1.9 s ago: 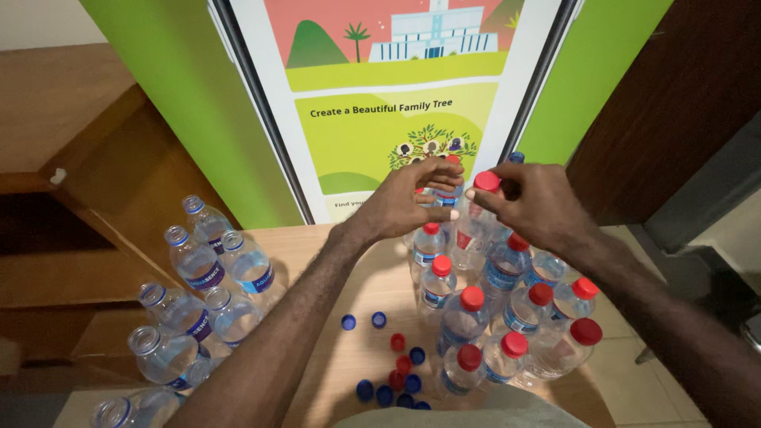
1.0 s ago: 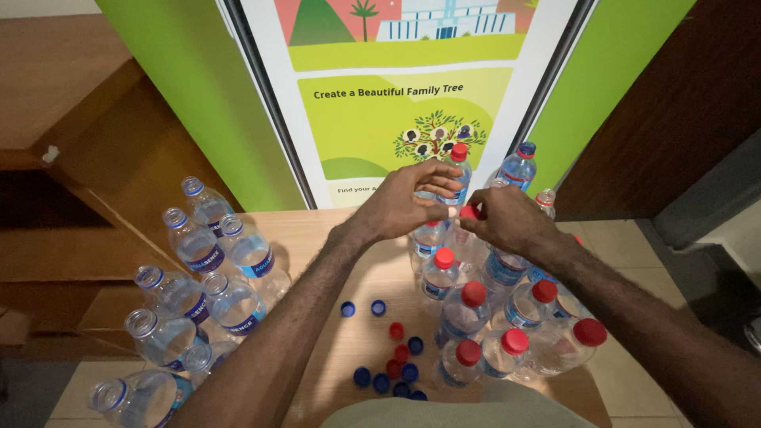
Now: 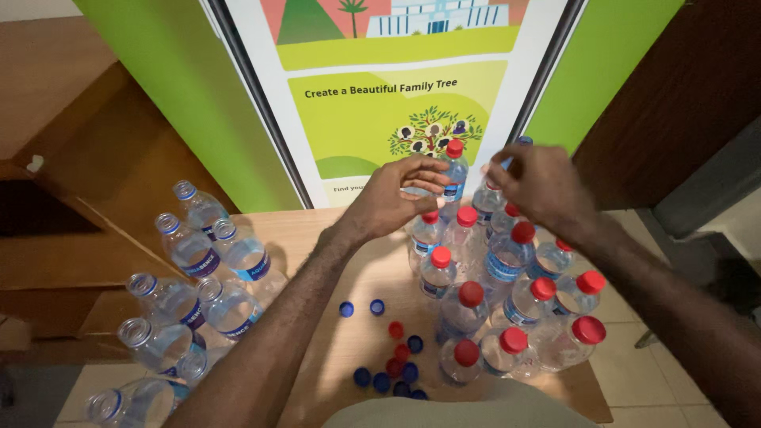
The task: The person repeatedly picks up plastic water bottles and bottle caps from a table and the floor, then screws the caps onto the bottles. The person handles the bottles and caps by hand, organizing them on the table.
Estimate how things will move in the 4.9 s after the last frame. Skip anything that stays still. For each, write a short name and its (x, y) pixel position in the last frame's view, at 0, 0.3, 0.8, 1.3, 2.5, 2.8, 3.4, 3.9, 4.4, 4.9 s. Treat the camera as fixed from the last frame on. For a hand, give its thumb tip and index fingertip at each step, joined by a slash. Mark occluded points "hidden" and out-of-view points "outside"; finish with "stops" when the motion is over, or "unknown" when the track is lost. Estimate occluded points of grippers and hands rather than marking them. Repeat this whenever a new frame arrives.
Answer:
large blue-tinted plastic bottle: (516, 149) (516, 149) (513, 175) (521, 168) (318, 192) (223, 362) outside outside outside outside
red bottle cap: (395, 367) (395, 367) (395, 367) (395, 367) (395, 367) (395, 367) (395, 367) (395, 375) (396, 384) (396, 392)
left hand: (442, 206)/(446, 169) (442, 203)/(448, 167) (428, 200)/(438, 164) (429, 203)/(435, 170) (394, 239)/(343, 89) (344, 340)/(323, 242) (316, 409)/(300, 352) outside/(314, 371) outside/(316, 380) outside/(321, 391)
right hand: (487, 176)/(497, 168) (505, 155)/(522, 127) (509, 162)/(506, 143) (526, 155)/(521, 143) (310, 196)/(294, 105) (275, 311)/(246, 242) (388, 354)/(383, 340) (395, 402)/(396, 385) (390, 400)/(395, 394) (396, 387)/(388, 376)

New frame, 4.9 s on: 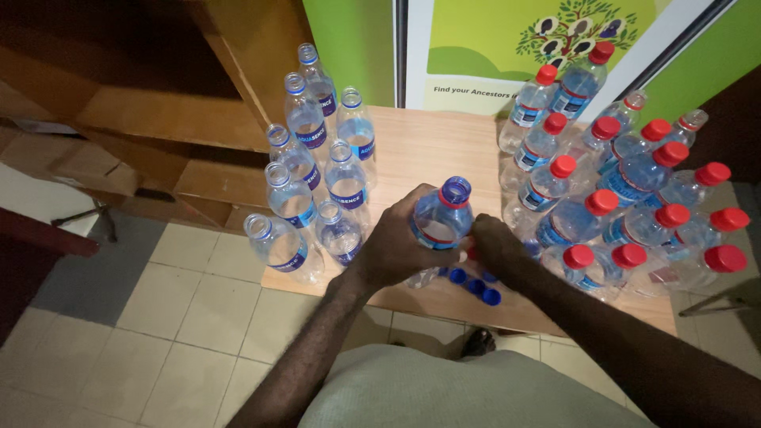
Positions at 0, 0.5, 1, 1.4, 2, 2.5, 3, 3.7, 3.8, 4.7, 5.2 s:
large blue-tinted plastic bottle: (439, 224) (442, 231) (449, 226) (471, 234) (473, 250) (486, 279) (503, 316) (602, 367) (611, 390) (756, 358) outside
red bottle cap: (473, 253) (485, 221) (504, 169) (521, 199) (520, 233) (529, 272) (550, 325) (682, 397) (704, 397) outside outside
left hand: (461, 259)/(455, 212) (463, 268)/(457, 218) (469, 265)/(465, 214) (481, 276)/(475, 232) (476, 297)/(482, 243) (477, 327)/(488, 275) (492, 369)/(510, 318) outside/(621, 384) outside/(634, 400) outside outside
right hand: (473, 250)/(466, 240) (463, 232)/(460, 218) (498, 178)/(495, 162) (516, 210)/(515, 197) (521, 249)/(509, 223) (531, 250)/(554, 293) (551, 318)/(563, 332) (682, 391)/outside (706, 408)/outside outside outside

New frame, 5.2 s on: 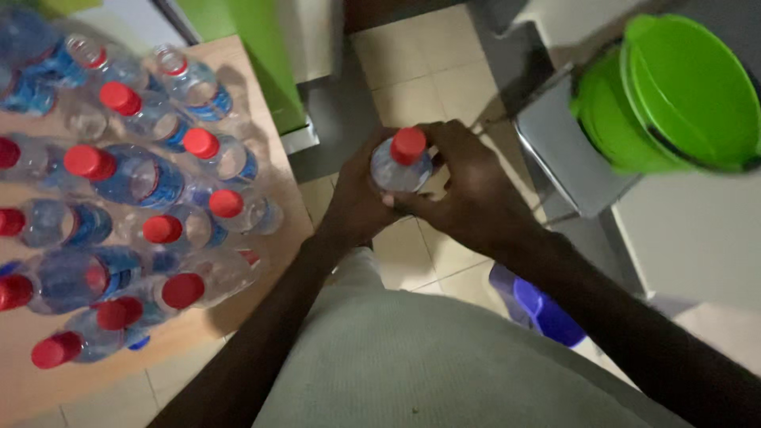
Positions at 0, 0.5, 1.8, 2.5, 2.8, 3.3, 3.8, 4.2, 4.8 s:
large blue-tinted plastic bottle: (400, 166) (388, 75) (245, 50) (224, 46) (217, 35) (236, 50) stops
red bottle cap: (409, 144) outside outside outside outside stops
left hand: (427, 206)/(407, 143) (434, 51)/(357, 13) outside (357, 0)/outside outside (296, 26)/(254, 12) (42, 170)/(48, 168) (40, 225)/(40, 218) (119, 242)/(115, 221)
right hand: (384, 210)/(407, 138) (399, 30)/outside outside outside outside outside outside outside outside

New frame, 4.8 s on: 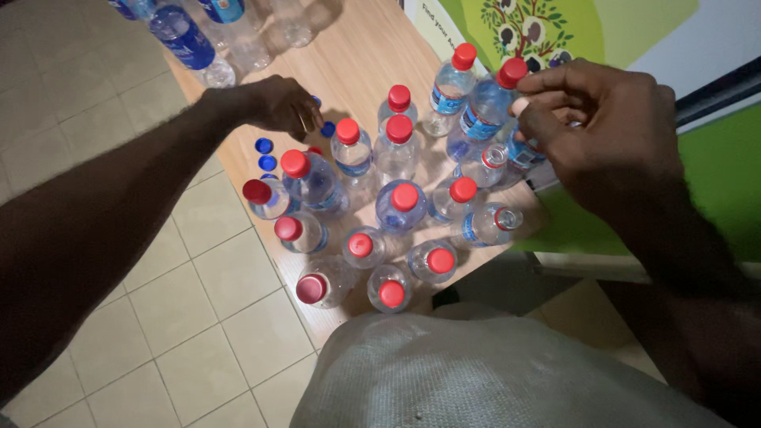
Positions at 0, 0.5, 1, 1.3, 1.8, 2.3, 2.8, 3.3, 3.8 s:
small clear bottle with blue label: (483, 168) (483, 168) (483, 168) (483, 168) (483, 168) (483, 168) (483, 168) (483, 168) (486, 143)
red bottle cap: (315, 152) (315, 152) (307, 145) (301, 140) (291, 131) (281, 110) (516, 216) (579, 284) (554, 148)
left hand: (298, 138)/(315, 124) (304, 152)/(321, 139) (308, 153)/(313, 149) (304, 146)/(309, 143) (286, 123)/(292, 122) (271, 100)/(270, 88) (474, 212)/(487, 201) (521, 288)/(526, 280) (548, 187)/(518, 129)
right hand: (525, 107)/(527, 92) (521, 95)/(521, 82) (527, 100)/(534, 91) (532, 97)/(539, 93) (530, 107)/(533, 98) (556, 112)/(542, 96) (558, 271)/(530, 213) (589, 312)/(576, 276) (564, 164)/(556, 136)

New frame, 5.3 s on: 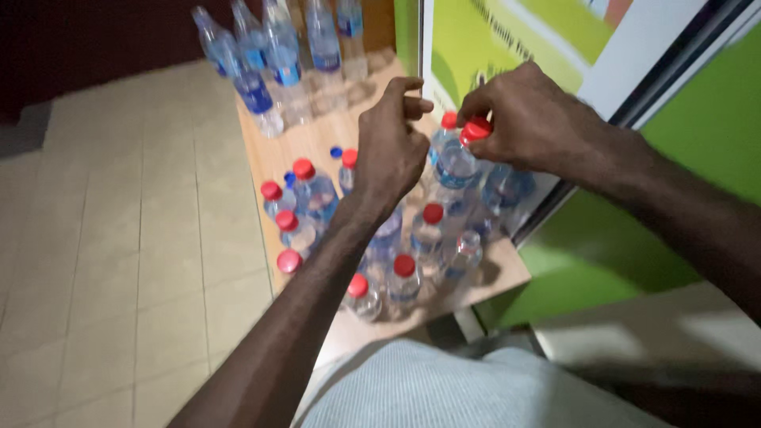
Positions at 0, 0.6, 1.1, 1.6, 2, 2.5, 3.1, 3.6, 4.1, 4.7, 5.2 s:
small clear bottle with blue label: (458, 164) (417, 88) (403, 83) (389, 88) (400, 98) (410, 89) (433, 80) (447, 125) (451, 152) (440, 173) (440, 190)
red bottle cap: (476, 131) (451, 48) (439, 51) (424, 59) (440, 70) (448, 46) (460, 15) (469, 71) (470, 103) (451, 131) (443, 157)
left hand: (408, 133)/(419, 84) (444, 129)/(437, 25) (415, 120)/(410, 47) (395, 124)/(398, 55) (394, 133)/(400, 70) (404, 145)/(415, 69) (460, 132)/(431, 44) (425, 132)/(400, 72) (403, 111)/(383, 68) (395, 111)/(378, 71) (385, 117)/(374, 82)
right hand: (477, 149)/(472, 121) (456, 81)/(437, 28) (440, 58)/(460, 42) (416, 92)/(431, 43) (433, 81)/(455, 84) (437, 31)/(422, 20) (435, 46)/(464, 14) (448, 98)/(471, 69) (452, 123)/(474, 99) (434, 151)/(453, 134) (430, 175)/(445, 159)

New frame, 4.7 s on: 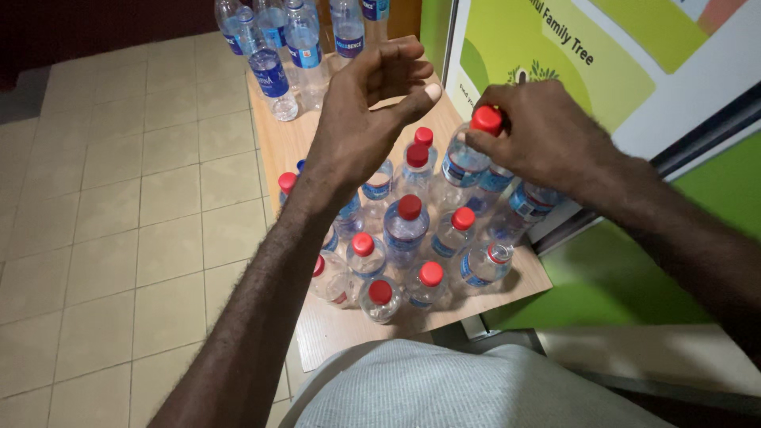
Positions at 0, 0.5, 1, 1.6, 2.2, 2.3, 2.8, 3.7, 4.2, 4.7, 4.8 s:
small clear bottle with blue label: (464, 163) (460, 181) (451, 192) (453, 192) (459, 190) (458, 189) (450, 194) stops
red bottle cap: (486, 120) (472, 147) (462, 167) (464, 171) (470, 169) (468, 169) (462, 175) stops
red bottle cap: hidden hidden hidden hidden hidden hidden (325, 184) (332, 183) (323, 165) (251, 105) (243, 108)
left hand: (433, 94)/(415, 49) (420, 100)/(409, 61) (411, 100)/(402, 65) (380, 94)/(373, 60) (258, 107)/(256, 93) (265, 122)/(265, 109) (314, 171)/(326, 158) (325, 194)/(334, 186) (315, 173)/(323, 166) (248, 120)/(254, 103) (238, 122)/(245, 101)
right hand: (465, 140)/(485, 122) (455, 165)/(471, 149) (452, 182)/(471, 164) (457, 183)/(477, 167) (463, 176)/(483, 166) (461, 175)/(480, 166) (452, 181)/(470, 167) (459, 167)/(478, 151) (473, 153)/(498, 138) (472, 131)/(496, 107) (463, 134)/(473, 110)

